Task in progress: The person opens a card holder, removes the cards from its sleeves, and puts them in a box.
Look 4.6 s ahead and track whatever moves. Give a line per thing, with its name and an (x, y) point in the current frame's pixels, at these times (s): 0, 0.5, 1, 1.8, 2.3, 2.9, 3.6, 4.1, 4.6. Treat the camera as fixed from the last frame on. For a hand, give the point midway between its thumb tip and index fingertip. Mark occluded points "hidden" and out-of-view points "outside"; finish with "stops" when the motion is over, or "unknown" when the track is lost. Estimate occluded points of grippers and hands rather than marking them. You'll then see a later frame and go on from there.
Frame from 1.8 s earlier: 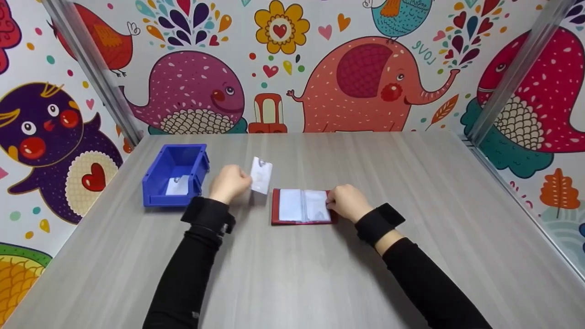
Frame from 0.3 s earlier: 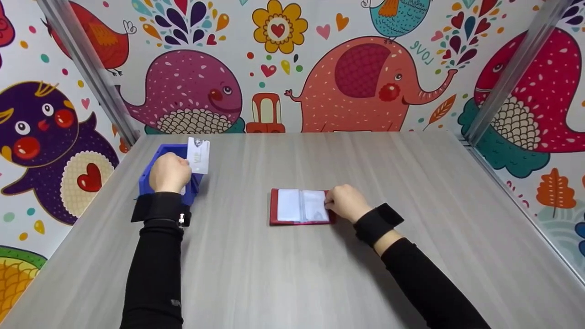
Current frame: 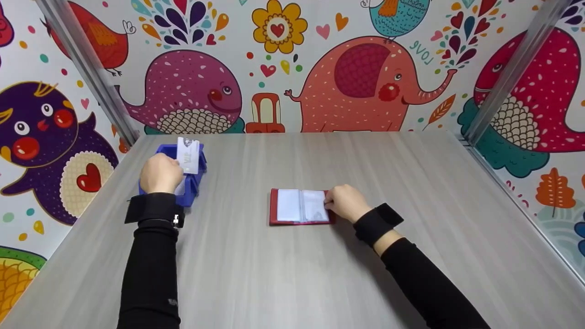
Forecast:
white printed card: (188, 155) (174, 158) (175, 165) (175, 186) stops
left hand: (174, 168) (162, 173) (159, 176) (159, 179) (175, 171) (213, 175) (261, 191) (272, 207) (276, 213)

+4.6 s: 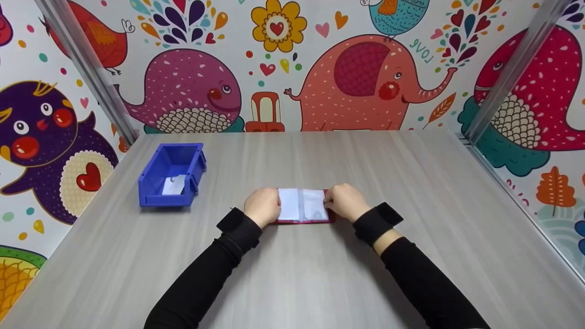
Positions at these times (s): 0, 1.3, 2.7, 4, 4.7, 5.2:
right hand: (326, 210) (323, 196) (322, 202) (306, 211) (301, 209) (299, 211)

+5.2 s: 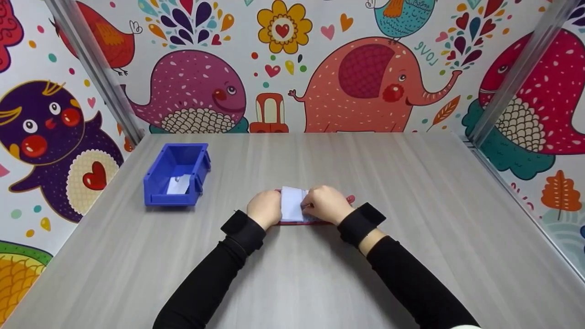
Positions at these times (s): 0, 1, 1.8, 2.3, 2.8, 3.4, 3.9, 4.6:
right hand: (302, 212) (302, 214) (301, 214) (305, 211) (324, 201) (328, 206) stops

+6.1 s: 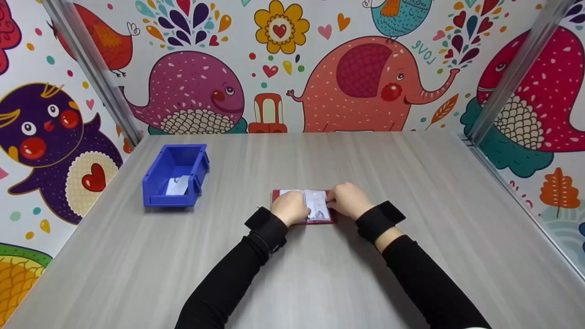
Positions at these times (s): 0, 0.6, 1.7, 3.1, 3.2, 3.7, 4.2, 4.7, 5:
white printed card: (316, 206) (315, 206) (307, 204) (299, 201) (299, 201) (290, 193) (273, 177) (248, 164) (232, 157)
left hand: (304, 214) (305, 213) (293, 214) (283, 210) (283, 209) (272, 204) (252, 188) (229, 177) (214, 171)

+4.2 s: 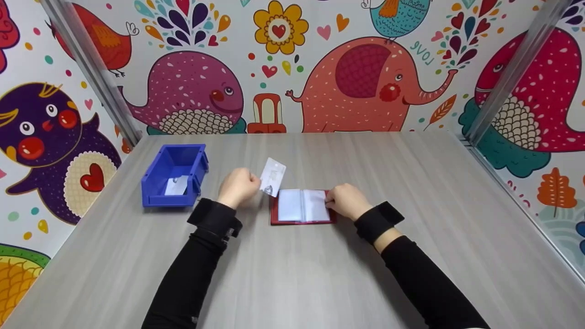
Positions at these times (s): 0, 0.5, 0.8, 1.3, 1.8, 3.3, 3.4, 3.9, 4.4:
white printed card: (272, 177) (247, 164) (231, 157) (206, 152) (191, 150) (176, 181) (175, 186) stops
left hand: (251, 188) (228, 177) (213, 171) (189, 167) (174, 165) (156, 179) (156, 179) (167, 174) (217, 172)

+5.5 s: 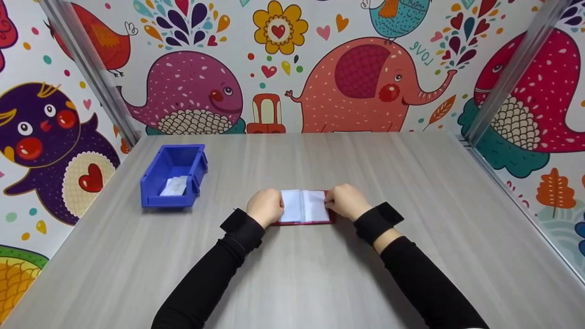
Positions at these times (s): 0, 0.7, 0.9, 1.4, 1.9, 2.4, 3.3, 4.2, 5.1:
left hand: (278, 214) (279, 214) (279, 214) (279, 214) (279, 214) (297, 215) (292, 217) (276, 220) (277, 211)
right hand: (327, 210) (325, 211) (325, 211) (317, 214) (308, 215) (311, 215) (312, 216) (311, 216) (323, 205)

